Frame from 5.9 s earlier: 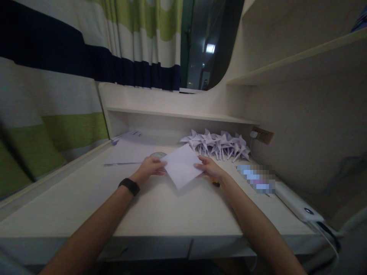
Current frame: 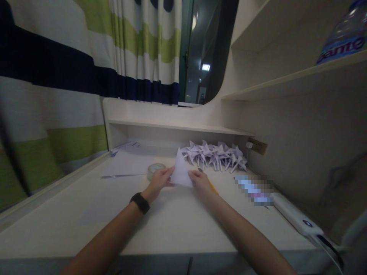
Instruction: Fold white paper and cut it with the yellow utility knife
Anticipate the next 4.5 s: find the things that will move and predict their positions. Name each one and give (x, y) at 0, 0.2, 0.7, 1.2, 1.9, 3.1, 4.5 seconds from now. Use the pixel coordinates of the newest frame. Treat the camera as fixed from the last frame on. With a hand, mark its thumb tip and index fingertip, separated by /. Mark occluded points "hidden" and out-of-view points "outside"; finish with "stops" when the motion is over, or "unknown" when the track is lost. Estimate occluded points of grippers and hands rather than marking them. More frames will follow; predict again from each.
white square paper sheet: (182, 170) (182, 170) (174, 172) (181, 171) (179, 176) (181, 179) (186, 176)
left hand: (177, 167)/(178, 174) (174, 168)/(178, 172) (177, 173)/(174, 177) (172, 172)/(170, 171) (169, 173)/(170, 171) (165, 174)/(168, 174) (179, 177)/(176, 173)
right hand: (189, 172)/(187, 173) (189, 172)/(188, 172) (181, 181)/(175, 175) (190, 172)/(191, 172) (193, 177)/(190, 173) (197, 180)/(192, 175) (186, 175)/(186, 172)

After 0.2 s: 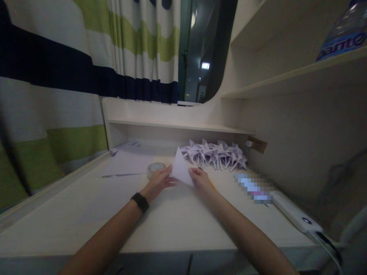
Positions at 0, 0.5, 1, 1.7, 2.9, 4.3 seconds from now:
white square paper sheet: (181, 169) (173, 171) (181, 170) (179, 175) (181, 178) (186, 175)
left hand: (174, 167)/(177, 171) (177, 173)/(174, 176) (172, 171)/(170, 170) (169, 172)/(170, 171) (165, 173)/(168, 173) (179, 176)/(176, 172)
right hand: (189, 171)/(188, 171) (181, 180)/(175, 175) (190, 171)/(191, 171) (193, 176)/(190, 172) (196, 179)/(192, 174) (186, 174)/(186, 171)

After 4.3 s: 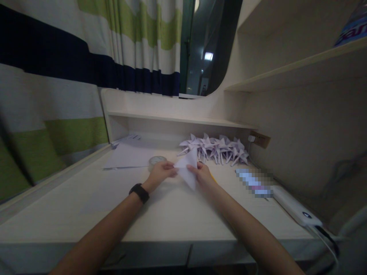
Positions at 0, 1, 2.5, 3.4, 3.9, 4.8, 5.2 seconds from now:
right hand: (187, 167)/(187, 164) (187, 166)/(190, 160) (187, 167)/(190, 161) (200, 154)/(201, 155) (200, 148)/(202, 150) (205, 149)/(209, 152) (205, 150)/(208, 154)

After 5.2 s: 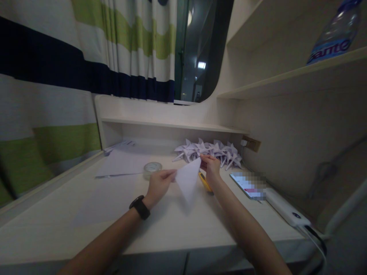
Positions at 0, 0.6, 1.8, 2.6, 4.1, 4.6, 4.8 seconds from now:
white square paper sheet: (188, 178) (183, 177) (185, 179) (184, 179) (181, 173) (179, 177) (175, 194)
left hand: (176, 173)/(177, 171) (172, 171)/(174, 170) (175, 173)/(176, 172) (173, 174)/(175, 174) (170, 170)/(170, 170) (165, 165)/(169, 171) (171, 169)/(172, 177)
right hand: (200, 155)/(203, 159) (194, 160)/(194, 165) (193, 161)/(194, 166) (198, 158)/(198, 162) (186, 168)/(188, 171) (185, 169)/(186, 173) (179, 180)/(181, 182)

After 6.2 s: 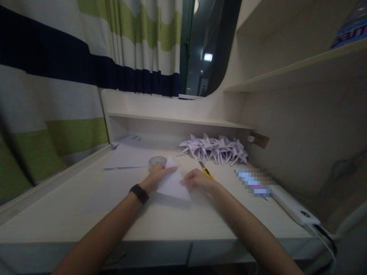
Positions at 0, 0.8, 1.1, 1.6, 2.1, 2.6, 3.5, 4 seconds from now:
white square paper sheet: (172, 183) (170, 179) (169, 178) (166, 170) (176, 181) (179, 202) (176, 200) (172, 193)
left hand: (178, 168)/(174, 172) (174, 164)/(169, 169) (171, 164)/(168, 168) (167, 158)/(164, 163) (175, 163)/(175, 168) (177, 189)/(173, 194) (175, 187)/(175, 191) (171, 183)/(170, 186)
right hand: (180, 183)/(185, 187) (182, 193)/(186, 194) (183, 195)/(188, 195) (193, 191)/(194, 189) (183, 175)/(184, 179) (183, 192)/(182, 191) (189, 188)/(189, 189) (197, 175)/(196, 176)

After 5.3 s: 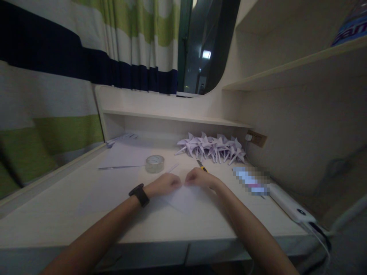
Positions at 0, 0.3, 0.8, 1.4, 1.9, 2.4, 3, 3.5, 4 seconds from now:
white square paper sheet: (182, 197) (182, 197) (181, 197) (184, 194) (186, 174) (172, 173) (163, 172) (171, 165) (170, 166)
left hand: (180, 184)/(178, 189) (180, 185)/(178, 189) (179, 186)/(177, 190) (174, 186)/(170, 189) (160, 171)/(159, 175) (169, 155)/(170, 160) (159, 157)/(160, 160) (168, 158)/(172, 161) (171, 166)/(174, 162)
right hand: (187, 185)/(186, 187) (186, 185)/(185, 187) (187, 185)/(186, 186) (190, 182)/(189, 184) (193, 168)/(193, 172) (183, 172)/(184, 175) (174, 184)/(172, 167) (174, 178)/(177, 163) (175, 176)/(177, 162)

